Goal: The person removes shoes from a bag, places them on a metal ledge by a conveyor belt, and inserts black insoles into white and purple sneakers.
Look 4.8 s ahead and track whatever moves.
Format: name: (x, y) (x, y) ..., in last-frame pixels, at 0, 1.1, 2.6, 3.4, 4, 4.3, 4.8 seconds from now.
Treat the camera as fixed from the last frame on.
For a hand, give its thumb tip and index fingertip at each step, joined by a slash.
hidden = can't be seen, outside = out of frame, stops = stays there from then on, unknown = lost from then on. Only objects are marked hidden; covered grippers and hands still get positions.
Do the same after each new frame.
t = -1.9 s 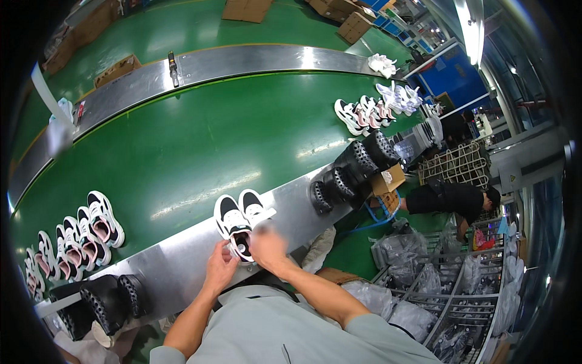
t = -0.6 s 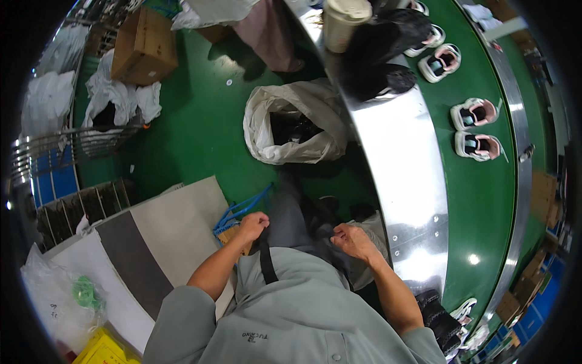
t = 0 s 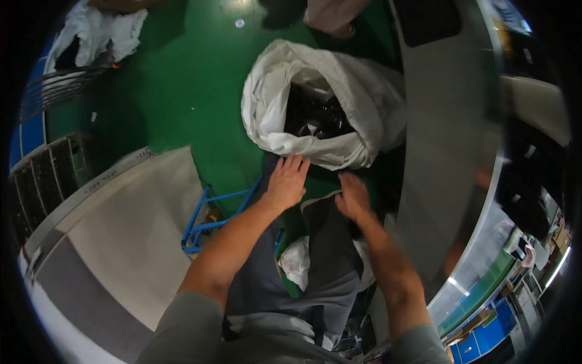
stack of black perforated shoe inserts: hidden (297, 134) (509, 241) stops
stack of black perforated shoe inserts: hidden hidden hidden (353, 145) (346, 149) (349, 152) (347, 172)
left hand: (303, 189)/(307, 160) (282, 133)/(277, 136) (339, 207)/(339, 203) (339, 250)/(341, 245) (340, 249)/(343, 241) (342, 247)/(345, 238) (332, 157)/(324, 142)
right hand: (338, 195)/(341, 175) (299, 141)/(312, 132) (532, 242)/(524, 241) (361, 146)/(362, 144) (349, 144)/(360, 149) (350, 141)/(359, 141) (357, 183)/(366, 151)

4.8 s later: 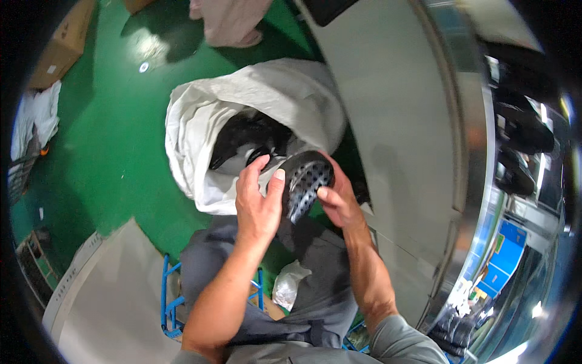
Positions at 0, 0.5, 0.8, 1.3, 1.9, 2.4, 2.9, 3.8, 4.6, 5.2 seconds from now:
stack of black perforated shoe inserts: (305, 185) (443, 294) (547, 210) (520, 176) stops
stack of black perforated shoe inserts: hidden hidden hidden hidden hidden (260, 159) (261, 160) (268, 173) (446, 293) (303, 191)
left hand: (282, 176)/(267, 161) (330, 232)/(339, 223) (323, 222)/(325, 208) (303, 214)/(307, 203) (302, 241)/(301, 227) (210, 156)/(205, 152) (219, 154)/(214, 144) (245, 169)/(263, 174) (425, 321)/(447, 262) (244, 194)/(241, 187)
right hand: (321, 193)/(317, 154) (473, 293)/(465, 258) (552, 203)/(544, 187) (548, 173)/(534, 153) (402, 244)/(413, 230) (268, 166)/(265, 167) (264, 148)/(264, 133) (283, 175)/(299, 144) (464, 282)/(460, 265) (318, 185)/(315, 175)

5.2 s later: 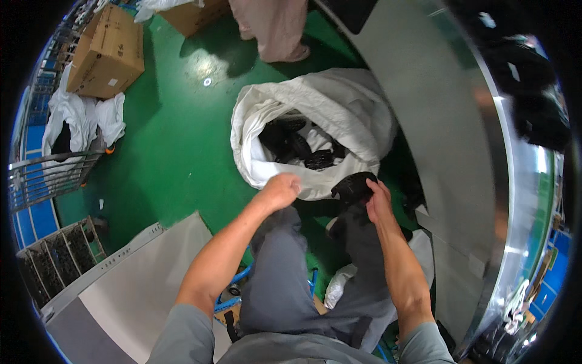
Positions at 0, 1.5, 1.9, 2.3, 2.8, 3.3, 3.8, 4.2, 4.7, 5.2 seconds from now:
large white woven sack: (312, 132) (316, 140) (319, 138) (337, 130) (328, 142) (320, 134) stops
stack of black perforated shoe inserts: hidden hidden hidden hidden hidden (355, 149) (339, 151) (345, 153) (338, 150) (322, 164)
left hand: (299, 187)/(297, 182) (317, 97)/(318, 76) (330, 85)/(326, 81) (376, 67)/(367, 71) (362, 103)/(361, 91) (346, 143)/(337, 143) (332, 135)/(329, 138) (340, 133)/(342, 138) (329, 134)/(332, 135) (309, 143)/(314, 150)
right hand: (368, 180)/(366, 173) (350, 129)/(367, 119) (353, 173)/(352, 169) (400, 176)/(412, 164) (368, 151)/(375, 150) (371, 156)/(375, 136) (350, 145)/(349, 146) (353, 137)/(352, 141) (354, 144)/(345, 153) (320, 177)/(331, 168)

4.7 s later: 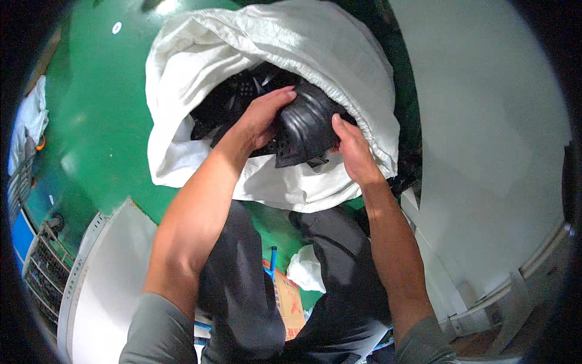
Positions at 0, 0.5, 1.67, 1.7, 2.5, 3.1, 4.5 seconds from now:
stack of black perforated shoe inserts: (306, 126) (267, 228) outside outside (455, 358) stops
left hand: (294, 93)/(299, 91) (243, 151)/(257, 153) outside/(462, 347) outside/(465, 343) (445, 348)/(464, 331) unknown
right hand: (336, 115)/(318, 123) (260, 257)/(289, 203) outside outside (420, 341)/(413, 343) (437, 336)/(435, 331) (429, 333)/(432, 331)

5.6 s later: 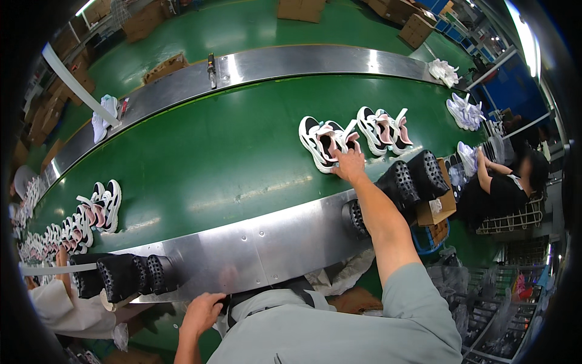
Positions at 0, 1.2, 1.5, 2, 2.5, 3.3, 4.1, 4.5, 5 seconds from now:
white and black strap sneaker: (317, 144) (232, 237) (232, 237) (232, 237) (232, 237) (232, 236) (243, 227) (241, 233) (241, 236)
white and black strap sneaker: (344, 142) (270, 234) (278, 232) (289, 223) (272, 227) stops
single black perforated shoe insert: hidden (336, 225) (288, 244) (292, 228) hidden hidden hidden hidden hidden
single black perforated shoe insert: hidden hidden hidden hidden hidden (184, 260) (259, 254) (249, 244) hidden
left hand: (222, 305)/(225, 297) (270, 226)/(263, 223) (283, 227)/(279, 228) (289, 237)/(274, 211) (261, 269)/(251, 261) (199, 279)/(182, 275) (245, 233)/(232, 222) (237, 239)/(239, 232) (236, 238)/(236, 229)
right hand: (333, 171)/(335, 155) (338, 245)/(352, 244) (294, 260)/(308, 258) (296, 237)/(306, 230) (283, 234)/(291, 226) (229, 263)/(235, 255) (267, 269)/(282, 264) (253, 253)/(256, 244) (253, 252)/(262, 244)

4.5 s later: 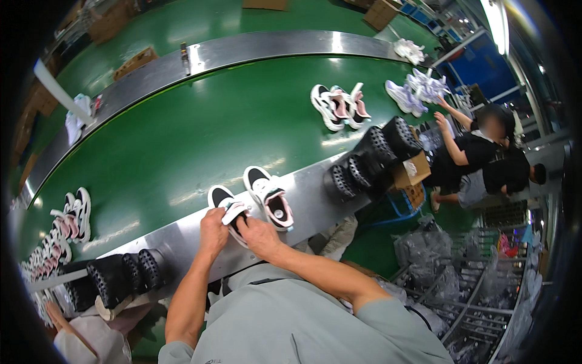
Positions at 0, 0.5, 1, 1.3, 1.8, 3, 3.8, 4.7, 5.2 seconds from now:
white and black strap sneaker: (229, 211) (230, 214) (228, 212) (230, 213) (224, 214) (225, 237) (222, 257) (206, 237) (203, 241)
left hand: (225, 218)/(227, 211) (225, 217)/(223, 209) (229, 235)/(216, 218) (217, 233)/(212, 222) (220, 231)/(222, 222) (210, 261)/(203, 245) (201, 256)/(199, 233) (200, 254)/(192, 246) (249, 215)/(243, 208)
right hand: (243, 231)/(246, 221) (243, 230)/(251, 220) (236, 226)/(241, 205) (239, 230)/(230, 228) (243, 218)/(244, 215) (236, 257)/(235, 250) (227, 256)/(233, 250) (281, 208)/(289, 193) (263, 217)/(255, 205)

